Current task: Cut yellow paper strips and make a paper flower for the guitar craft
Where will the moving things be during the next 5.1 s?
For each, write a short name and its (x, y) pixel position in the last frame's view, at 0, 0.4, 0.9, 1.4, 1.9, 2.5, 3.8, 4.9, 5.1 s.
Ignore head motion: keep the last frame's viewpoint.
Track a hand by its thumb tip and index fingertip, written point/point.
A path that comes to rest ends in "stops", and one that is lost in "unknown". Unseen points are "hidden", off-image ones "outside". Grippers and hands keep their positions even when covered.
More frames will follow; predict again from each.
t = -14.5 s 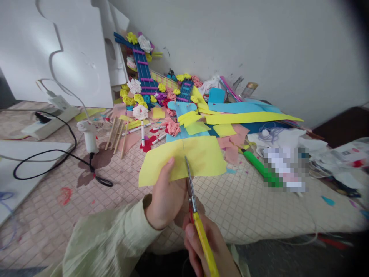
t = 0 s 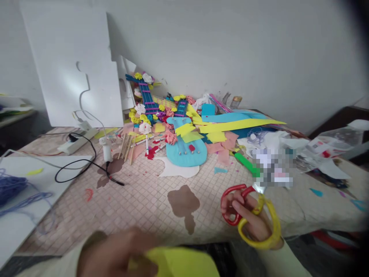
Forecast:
red and yellow scissors: (254, 204) (231, 160) (214, 135) (219, 123) (190, 151) stops
yellow paper strip: hidden (194, 190) (190, 156) (186, 135) (168, 112) (173, 121) (180, 125) stops
right hand: (232, 204)/(240, 208) (213, 164)/(221, 167) (202, 141)/(206, 144) (207, 132)/(213, 131) (182, 155)/(183, 159) (182, 158)/(180, 162) (183, 155)/(184, 162) stops

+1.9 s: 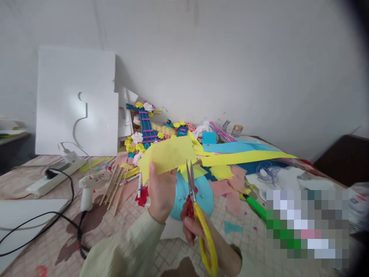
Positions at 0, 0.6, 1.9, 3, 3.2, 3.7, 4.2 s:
yellow paper strip: (167, 156) (173, 166) (182, 169) stops
left hand: (152, 162)/(160, 148) (163, 168)/(171, 154) (171, 172)/(176, 158) (171, 171)/(179, 157) (170, 171)/(177, 157) stops
right hand: (185, 218)/(185, 217) (184, 224)/(182, 223) (185, 217)/(187, 223) (188, 212)/(191, 225) stops

